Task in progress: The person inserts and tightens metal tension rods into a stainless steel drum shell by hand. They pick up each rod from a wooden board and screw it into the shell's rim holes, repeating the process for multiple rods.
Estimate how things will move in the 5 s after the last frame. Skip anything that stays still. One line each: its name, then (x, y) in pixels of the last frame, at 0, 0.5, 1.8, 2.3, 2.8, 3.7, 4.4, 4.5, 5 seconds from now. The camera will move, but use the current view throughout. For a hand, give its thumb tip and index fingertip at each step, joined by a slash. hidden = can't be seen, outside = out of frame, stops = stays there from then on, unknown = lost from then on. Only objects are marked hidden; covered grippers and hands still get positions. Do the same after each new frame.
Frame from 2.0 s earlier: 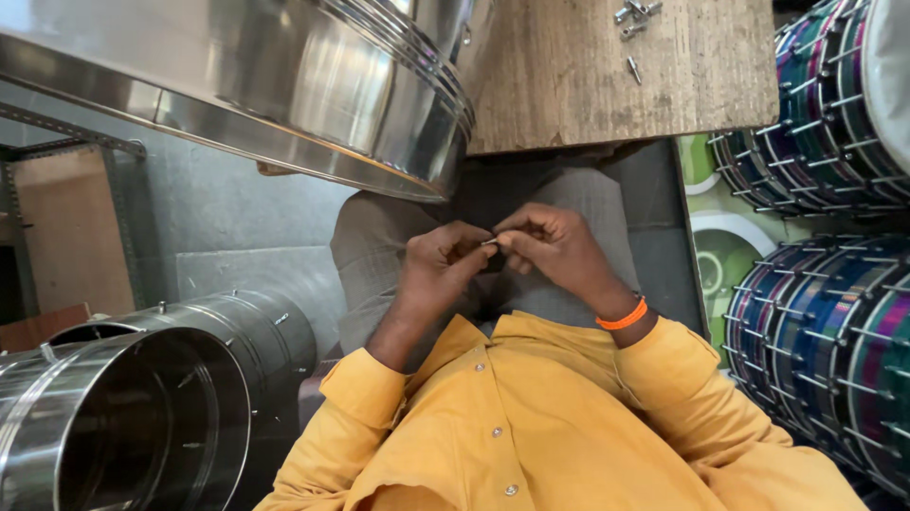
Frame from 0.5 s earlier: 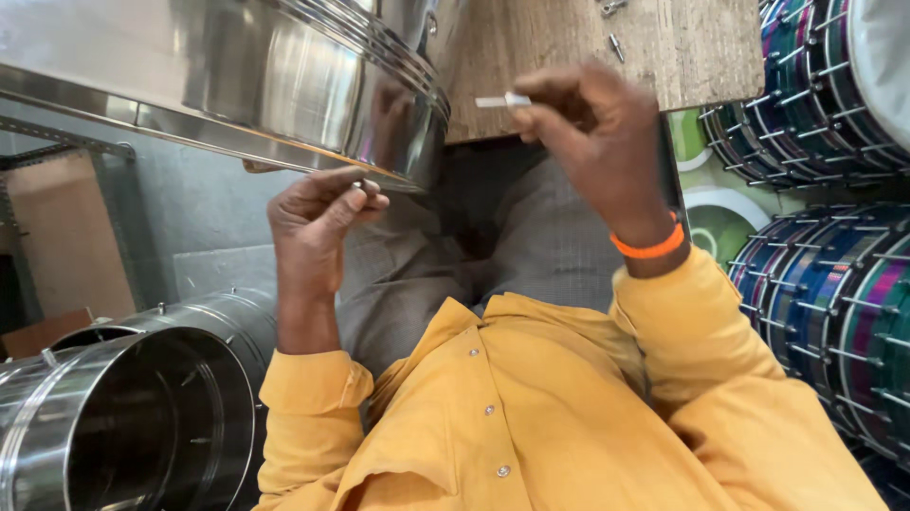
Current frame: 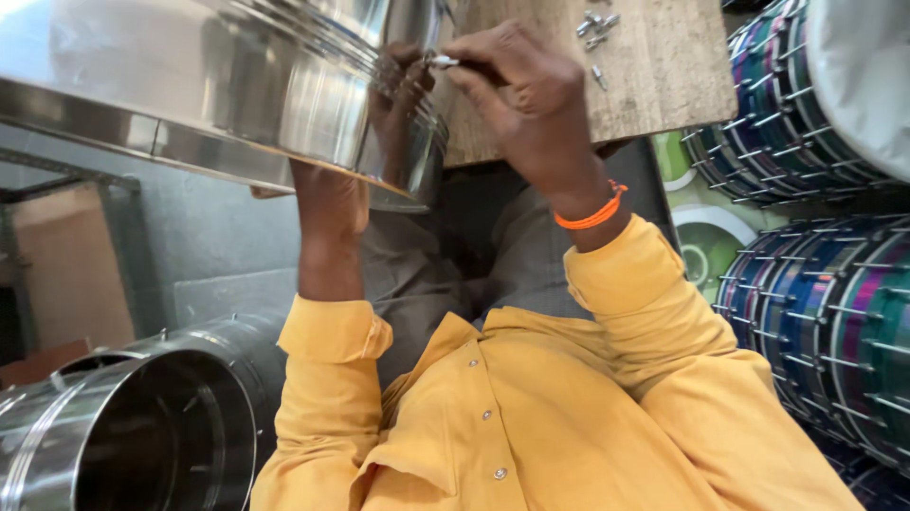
small metal tension rod: (444, 61) (463, 44) (454, 59) (452, 63) (447, 68) (448, 61) (445, 66) (443, 65) (440, 75)
left hand: (342, 116)/(326, 87) (429, 73)/(430, 56) (432, 76)/(434, 59) (435, 76)/(440, 71) (440, 68)/(442, 88) (431, 67)/(430, 42) (433, 69)/(429, 47) (432, 69)/(419, 51) (423, 85)/(415, 55)
right hand: (454, 71)/(453, 45) (474, 57)/(468, 29) (462, 71)/(462, 47) (455, 70)/(477, 68) (449, 72)/(473, 75) (453, 62)/(474, 77) (448, 67)/(472, 79) (449, 65)/(471, 80) (444, 75)/(472, 85)

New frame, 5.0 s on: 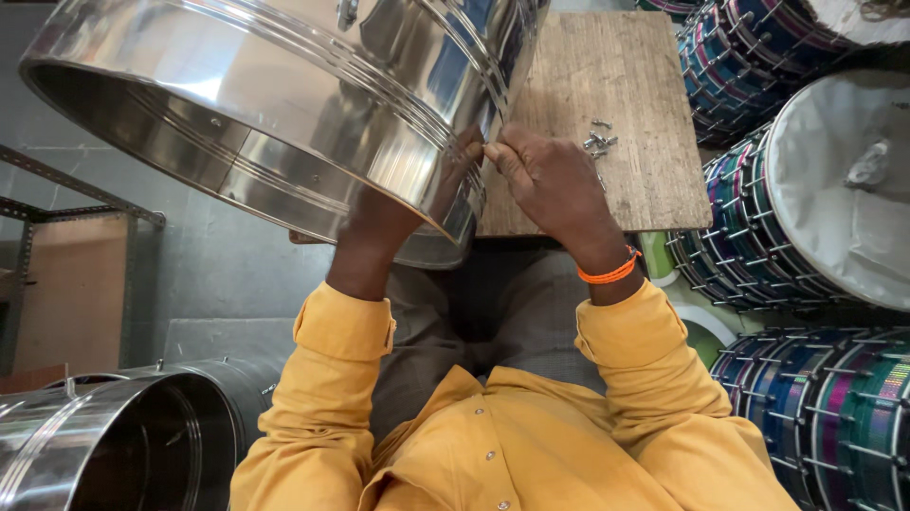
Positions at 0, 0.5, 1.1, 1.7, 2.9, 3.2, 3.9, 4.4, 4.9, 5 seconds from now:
left hand: (473, 151)/(470, 129) (461, 156)/(477, 132) (473, 154)/(473, 137) (465, 159)/(467, 139) (457, 161)/(460, 139) (460, 159)/(459, 134) stops

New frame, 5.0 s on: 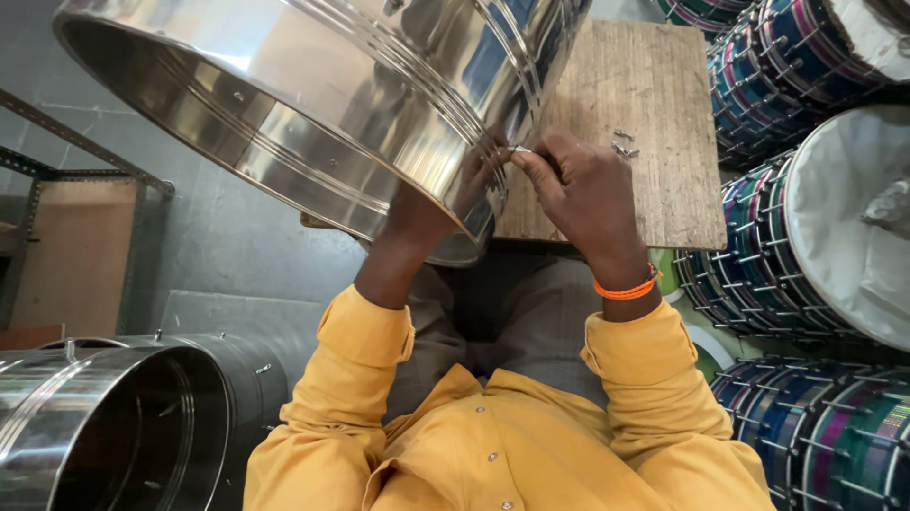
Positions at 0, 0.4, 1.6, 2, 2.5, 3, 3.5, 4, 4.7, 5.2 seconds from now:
large stainless steel drum shell: (334, 102) (334, 102) (334, 102) (334, 102) (334, 102) (334, 102) (345, 103) (424, 76) (453, 87) (452, 81)
left hand: (496, 160)/(493, 133) (494, 160)/(491, 134) (508, 158)/(509, 137) (501, 150)/(499, 159) (512, 160)/(521, 138) (490, 156)/(504, 148) (492, 281)/(474, 216) (504, 232)/(493, 200) (463, 201)/(442, 154) (468, 271)/(459, 245)
right hand: (516, 155)/(539, 161) (516, 154)/(539, 162) (522, 161)/(532, 145) (526, 149)/(528, 159) (517, 157)/(533, 146) (516, 151)/(536, 148) (552, 240)/(551, 232) (545, 261)/(547, 253) (632, 204)/(638, 190) (650, 188)/(649, 166)

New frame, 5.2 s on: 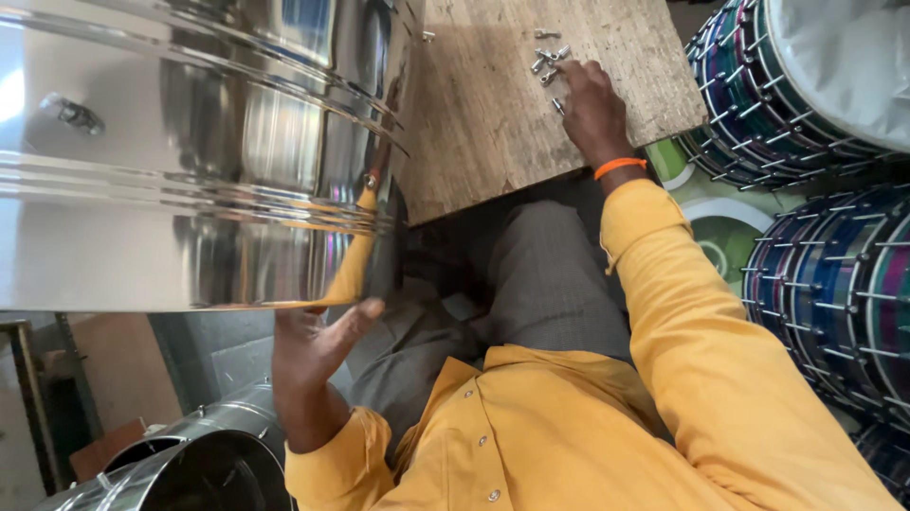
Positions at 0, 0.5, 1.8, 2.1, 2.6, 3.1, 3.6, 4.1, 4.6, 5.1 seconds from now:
large stainless steel drum shell: (202, 153) (151, 176) (169, 242) stops
small metal tension rod: (562, 54) (557, 73) (468, 300) (464, 301) (459, 308) (461, 306) (452, 309) (457, 303) (456, 295) (454, 309)
left hand: (374, 301)/(359, 274) (365, 322)/(352, 295) (433, 327)/(443, 314) (439, 325)/(438, 315) (439, 327)/(436, 317) (438, 330)/(441, 323) (432, 332)/(433, 323) (437, 331)/(436, 321) (434, 328)/(435, 320) (439, 335)/(439, 330)
right hand: (573, 94)/(562, 70) (559, 86)/(562, 78) (460, 319)/(451, 306) (466, 296)/(460, 295) (460, 310)/(456, 310) (456, 321)/(444, 307) (453, 322)/(447, 312) (461, 311)/(451, 302) (454, 315)/(447, 311) (457, 320)/(451, 316)

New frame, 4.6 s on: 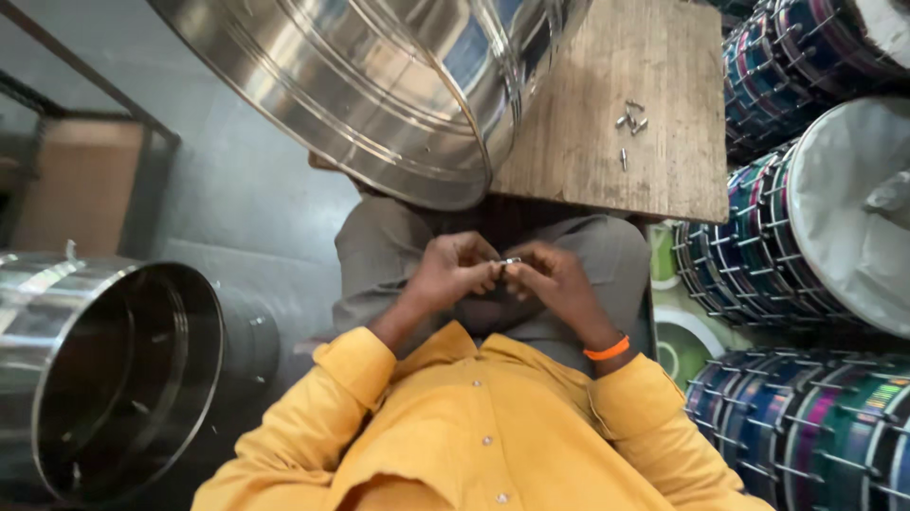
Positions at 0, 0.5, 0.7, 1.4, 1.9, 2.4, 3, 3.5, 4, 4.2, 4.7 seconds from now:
small metal tension rod: (509, 261) (501, 272) (510, 274) (508, 281) (499, 212) (495, 155) (500, 126) (608, 24) (565, 77) (556, 87) (549, 87)
left hand: (496, 266)/(495, 263) (498, 274)/(495, 273) (495, 274)/(495, 273) (491, 272)/(490, 286) (485, 218)/(481, 219) (465, 136)/(454, 181) (484, 140)/(482, 128) (399, 53)/(405, 36) (483, 67)/(478, 45) (498, 72)/(492, 49) (502, 68)/(498, 46)
right hand: (514, 267)/(506, 263) (512, 274)/(507, 269) (511, 281)/(509, 272) (513, 290)/(509, 277) (507, 225)/(505, 206) (513, 162)/(513, 133) (526, 129)/(530, 104) (620, 34)/(636, 4) (579, 87)/(589, 69) (568, 96)/(577, 82) (557, 101)/(563, 81)

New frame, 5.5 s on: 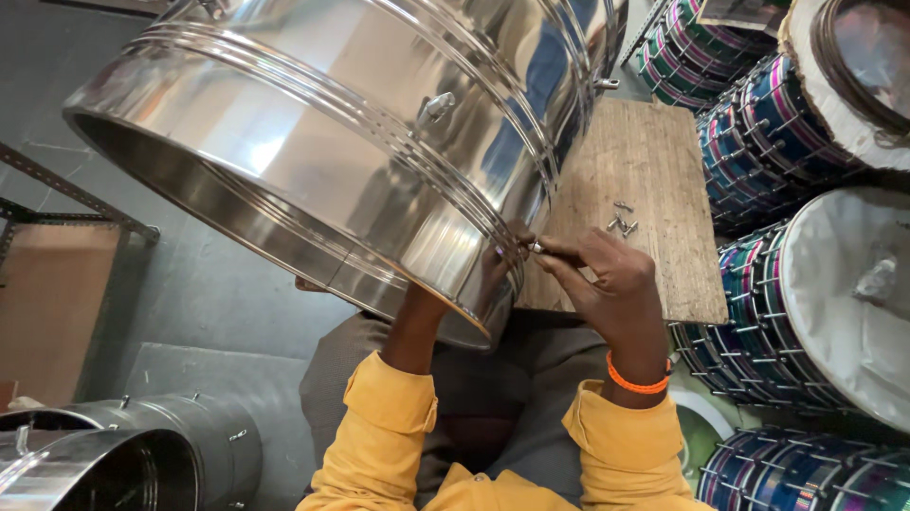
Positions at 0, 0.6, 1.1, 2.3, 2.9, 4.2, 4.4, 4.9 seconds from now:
left hand: (505, 215)/(502, 191) (501, 212)/(498, 186) (509, 215)/(511, 189) (504, 255)/(518, 227) (500, 261)/(515, 234) (511, 251)/(513, 232) (514, 245)/(512, 232) (500, 259)/(509, 231)
right hand: (543, 261)/(547, 240) (542, 246)/(552, 242) (539, 240)/(559, 264) (537, 245)/(554, 259) stops

